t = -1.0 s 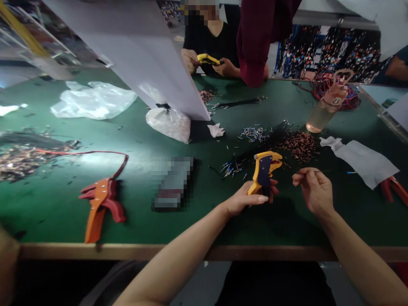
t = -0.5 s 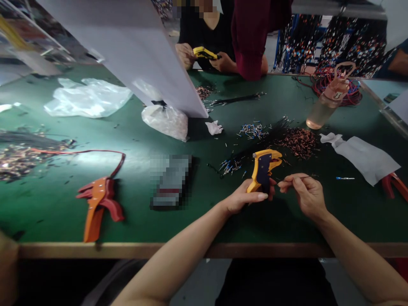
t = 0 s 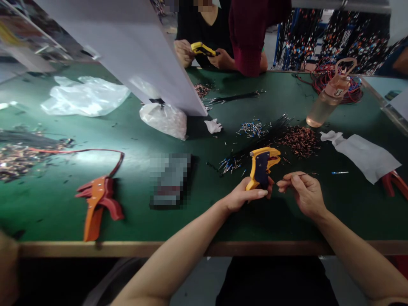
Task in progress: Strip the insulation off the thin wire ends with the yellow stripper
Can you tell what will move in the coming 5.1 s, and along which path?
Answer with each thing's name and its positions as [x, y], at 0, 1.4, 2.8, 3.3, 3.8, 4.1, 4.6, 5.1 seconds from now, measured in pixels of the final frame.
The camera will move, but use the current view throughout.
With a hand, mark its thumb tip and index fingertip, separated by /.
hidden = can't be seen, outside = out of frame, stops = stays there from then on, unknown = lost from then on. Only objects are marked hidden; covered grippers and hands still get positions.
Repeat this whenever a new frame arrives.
yellow and navy wire stripper: [261, 167] [261, 166] [270, 184] [253, 163] [253, 161] [264, 174] [261, 169] [260, 167]
thin black cable with colored wire ends: [287, 178] [302, 170] [306, 169] [293, 171] [281, 176] [279, 183] [280, 179] [284, 176]
left hand: [266, 195]/[272, 185] [261, 195]/[273, 184] [272, 211]/[268, 210] [259, 191]/[270, 181] [256, 190]/[270, 179] [261, 201]/[275, 192] [264, 196]/[272, 190] [265, 194]/[271, 188]
right hand: [291, 175]/[282, 179] [309, 163]/[302, 171] [305, 167]/[296, 176] [295, 169]/[288, 173] [281, 180]/[273, 176] [277, 180]/[276, 185] [278, 178]/[279, 184] [281, 175]/[282, 181]

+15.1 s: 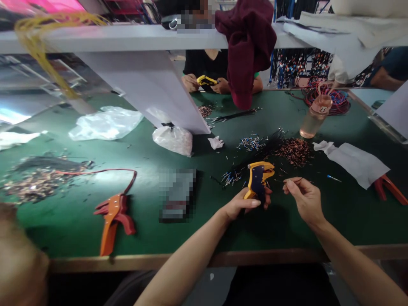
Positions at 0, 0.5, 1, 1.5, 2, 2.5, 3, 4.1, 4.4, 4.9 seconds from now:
yellow and navy wire stripper: [257, 180] [265, 188] [268, 194] [267, 193] [268, 189] [252, 176] [258, 177] [267, 184] [269, 185] [269, 187]
thin black cable with colored wire ends: [290, 180] [294, 179] [294, 185] [294, 184] [294, 182] [292, 182] [287, 186] [288, 191] stops
left hand: [257, 204]/[269, 193] [261, 215]/[276, 204] [266, 220]/[276, 212] [268, 218]/[274, 213] [273, 212]/[266, 215] [259, 199]/[265, 193] [263, 199]/[273, 189] [269, 207]/[278, 199] [273, 210]/[280, 202] [278, 210]/[275, 206]
right hand: [286, 181]/[283, 185] [290, 180]/[287, 184] [288, 184]/[286, 191] [289, 184]/[287, 191] [290, 183]/[288, 189] [287, 183]/[287, 188] [281, 186]/[281, 193] [282, 191]/[282, 200] stops

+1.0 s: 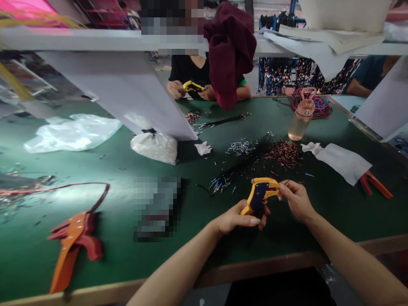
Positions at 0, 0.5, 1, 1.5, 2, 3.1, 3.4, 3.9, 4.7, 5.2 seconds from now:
yellow and navy wire stripper: [259, 196] [258, 196] [259, 192] [241, 179] [247, 180] [258, 187] [260, 188] [260, 190] [260, 194] [261, 196]
thin black cable with colored wire ends: [284, 185] [284, 184] [284, 183] [283, 183] [278, 188] [279, 192] [279, 191] [278, 192] [288, 182] [287, 184]
left hand: [257, 224]/[268, 215] [259, 222]/[266, 217] [264, 215]/[257, 220] [248, 202]/[256, 196] [254, 202]/[264, 192] [260, 211]/[270, 202] [264, 213]/[271, 204] [269, 213]/[266, 209] [261, 221]/[271, 210] [262, 224]/[272, 213]
right hand: [279, 184]/[277, 193] [279, 184]/[278, 193] [280, 183]/[279, 191] [278, 184]/[278, 190] [272, 188]/[273, 195] [273, 193]/[273, 202] [273, 192]/[273, 201] [271, 193]/[272, 202] [283, 183]/[283, 189] [281, 183]/[281, 189]

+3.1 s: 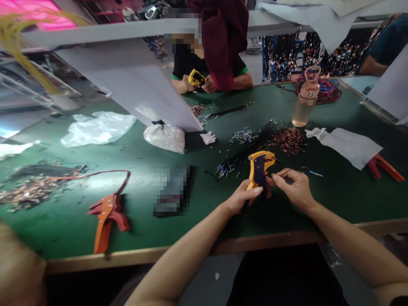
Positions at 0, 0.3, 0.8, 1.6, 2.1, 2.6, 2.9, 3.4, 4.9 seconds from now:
yellow and navy wire stripper: [259, 170] [260, 170] [261, 173] [261, 176] [262, 178] [262, 178] [262, 178] [252, 169] [261, 171]
thin black cable with colored wire ends: [280, 174] [280, 174] [278, 175] [288, 165] [288, 167] [287, 167] [287, 167] [286, 166] [282, 175]
left hand: [261, 191]/[272, 185] [263, 192]/[273, 187] [269, 193]/[268, 192] [261, 200]/[272, 191] [262, 202]/[273, 194] [265, 200]/[269, 198] [267, 200]/[267, 199] [262, 190]/[262, 192] [267, 193]/[273, 187]
right hand: [273, 175]/[274, 184] [273, 174]/[274, 183] [272, 175]/[273, 184] [283, 165]/[283, 172] [281, 166]/[282, 172] [281, 166]/[282, 174] [281, 166]/[282, 174] [281, 165]/[282, 172] [274, 175]/[274, 181]

